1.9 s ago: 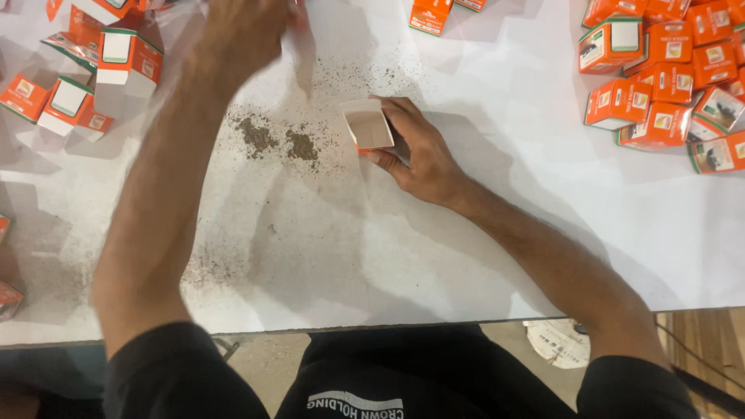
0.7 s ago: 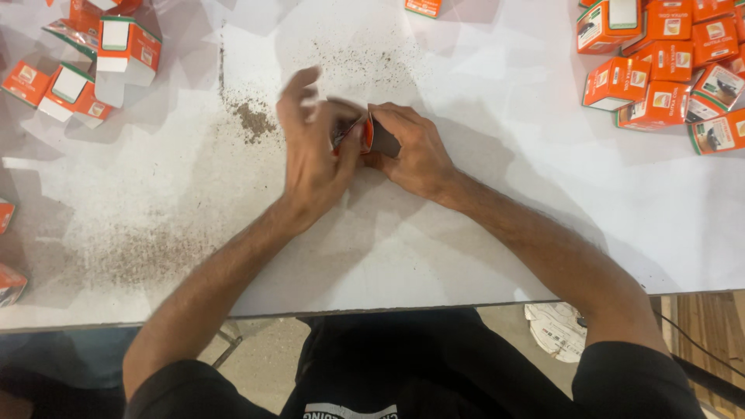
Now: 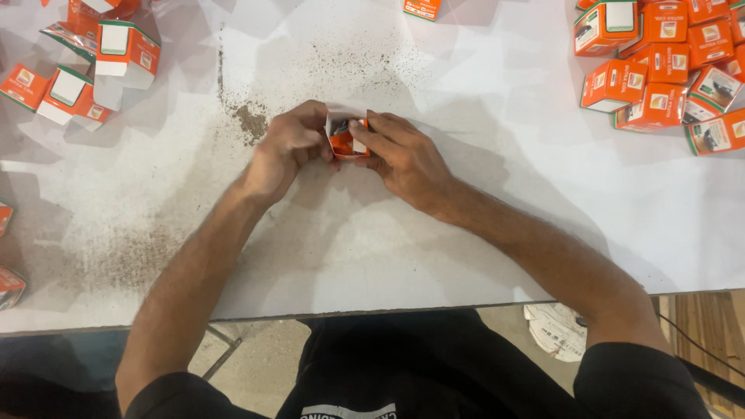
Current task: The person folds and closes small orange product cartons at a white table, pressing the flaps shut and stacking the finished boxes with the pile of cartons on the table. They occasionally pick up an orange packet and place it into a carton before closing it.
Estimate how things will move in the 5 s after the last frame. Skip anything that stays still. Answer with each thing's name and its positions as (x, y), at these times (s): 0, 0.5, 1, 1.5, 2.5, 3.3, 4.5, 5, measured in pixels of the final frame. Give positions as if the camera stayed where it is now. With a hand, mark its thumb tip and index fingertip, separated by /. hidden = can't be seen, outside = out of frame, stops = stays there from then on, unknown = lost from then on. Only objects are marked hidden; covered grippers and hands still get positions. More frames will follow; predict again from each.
orange carton: (348, 134) (352, 138) (358, 138) (361, 135) (424, 22) (439, 21) stops
orange carton: (73, 99) (73, 99) (73, 99) (73, 99) hidden (347, 115) (355, 125) (352, 125)
orange packet: hidden hidden hidden hidden hidden (165, 38) (363, 126) (353, 130)
left hand: (330, 137)/(337, 126) (353, 156)/(357, 135) (361, 167)/(354, 151) (352, 165)/(365, 146) (196, 89)/(129, 48) (190, 54)/(148, 7) (360, 128)/(356, 127) (348, 121)/(343, 120)
right hand: (360, 161)/(353, 125) (366, 155)/(376, 127) (365, 156)/(372, 113) (365, 149)/(358, 90) (368, 112)/(387, 57) (350, 148)/(359, 100) (360, 161)/(365, 124) (364, 159)/(374, 111)

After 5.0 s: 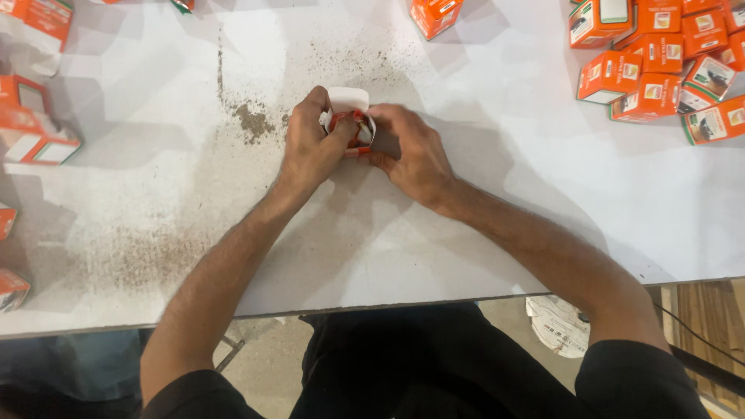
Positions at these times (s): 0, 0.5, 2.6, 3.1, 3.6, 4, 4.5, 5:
orange carton: (350, 123) (353, 126) (441, 22) stops
orange carton: hidden hidden (272, 66) (372, 104) (361, 133) (355, 122) (351, 126) (350, 132)
orange packet: hidden hidden hidden (316, 78) (343, 149) (352, 130) (352, 130) (357, 136)
right hand: (362, 156)/(372, 108) (362, 153)/(359, 120) (372, 130)/(365, 79) (379, 131)/(367, 77) (359, 167)/(372, 106) (358, 168)/(362, 118) (359, 159)/(372, 105) (357, 160)/(371, 110)

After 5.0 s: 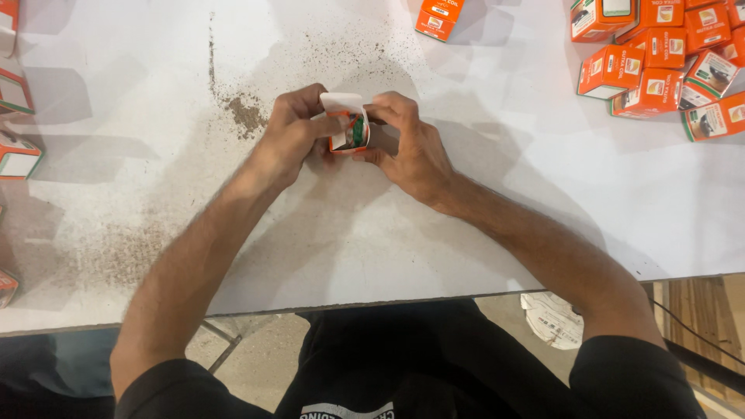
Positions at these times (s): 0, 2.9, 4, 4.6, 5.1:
orange carton: hidden hidden (259, 93) (416, 126) (363, 151)
orange carton: hidden hidden (130, 76) (70, 95) (70, 95)
right hand: (354, 155)/(368, 104) (360, 59)/outside (266, 73)/(231, 29) (419, 144)/(420, 91) (370, 175)/(369, 128)

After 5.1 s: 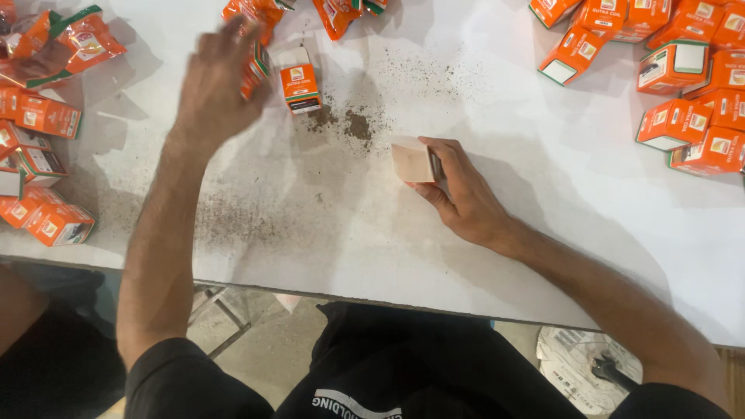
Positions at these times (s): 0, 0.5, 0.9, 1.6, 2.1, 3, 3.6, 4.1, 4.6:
orange carton: (299, 85) (299, 85) (299, 85) (299, 85) (299, 85) (297, 99) (432, 142) (421, 160) (414, 148)
orange packet: (255, 15) (279, 17) (410, 175) (402, 161) hidden hidden hidden hidden hidden
orange packet: (339, 15) (339, 15) (339, 15) (339, 15) (339, 15) (339, 15) (370, 71) (416, 163) (412, 152)
left hand: (253, 78)/(239, 28) (281, 9)/outside (408, 190)/(416, 177) (410, 167)/(410, 153) (404, 169)/(417, 152) (314, 105)/(301, 75) (363, 84)/(366, 63) (412, 181)/(417, 159) (409, 151)/(399, 135)
right hand: (418, 186)/(426, 143) (425, 196)/(442, 157) (420, 202)/(428, 162) (418, 193)/(420, 164) (422, 190)/(437, 164) (429, 165)/(482, 92) (426, 177)/(443, 136) (420, 188)/(431, 147) (415, 184)/(440, 138)

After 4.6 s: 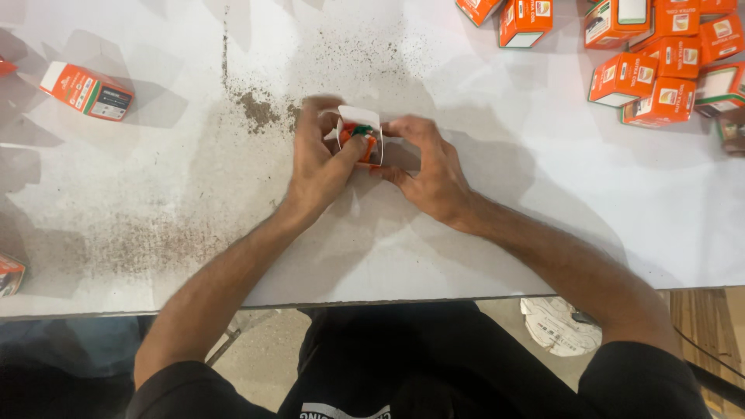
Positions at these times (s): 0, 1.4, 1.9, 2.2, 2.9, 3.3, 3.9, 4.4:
orange carton: (361, 139) (371, 158) (457, 16) stops
orange carton: (91, 92) (91, 92) (375, 143) (401, 103) (382, 152) (375, 143) (369, 137) (375, 147)
orange packet: hidden hidden hidden hidden (374, 149) (370, 140) (363, 133) hidden
left hand: (361, 138)/(348, 123) (372, 181)/(366, 164) (379, 165)/(373, 99) unknown
right hand: (373, 173)/(390, 121) (382, 161)/(378, 125) (397, 147)/(397, 80) (396, 131)/(413, 73) (383, 167)/(379, 126) (380, 175)/(382, 123) (378, 165)/(375, 131) (381, 165)/(399, 133)

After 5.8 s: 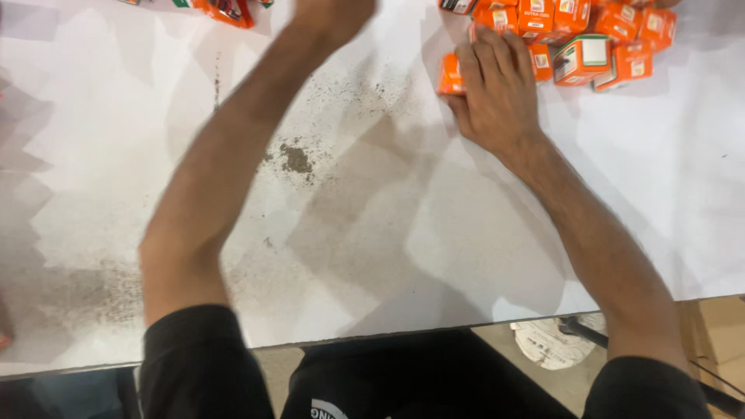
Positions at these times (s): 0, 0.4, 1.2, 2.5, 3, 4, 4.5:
orange carton: hidden hidden (365, 160) (357, 177) (360, 180) (374, 164) (462, 40)
orange carton: hidden hidden hidden (105, 59) (105, 59) (105, 59) (329, 127)
orange packet: (227, 10) (227, 10) (239, 17) (364, 184) (360, 188) hidden hidden
right hand: (447, 93)/(466, 49) (459, 101)/(501, 39) (365, 188)/(368, 139) (366, 209)/(374, 156) (367, 204)/(365, 173) (378, 181)/(381, 167) (377, 175)/(396, 102)

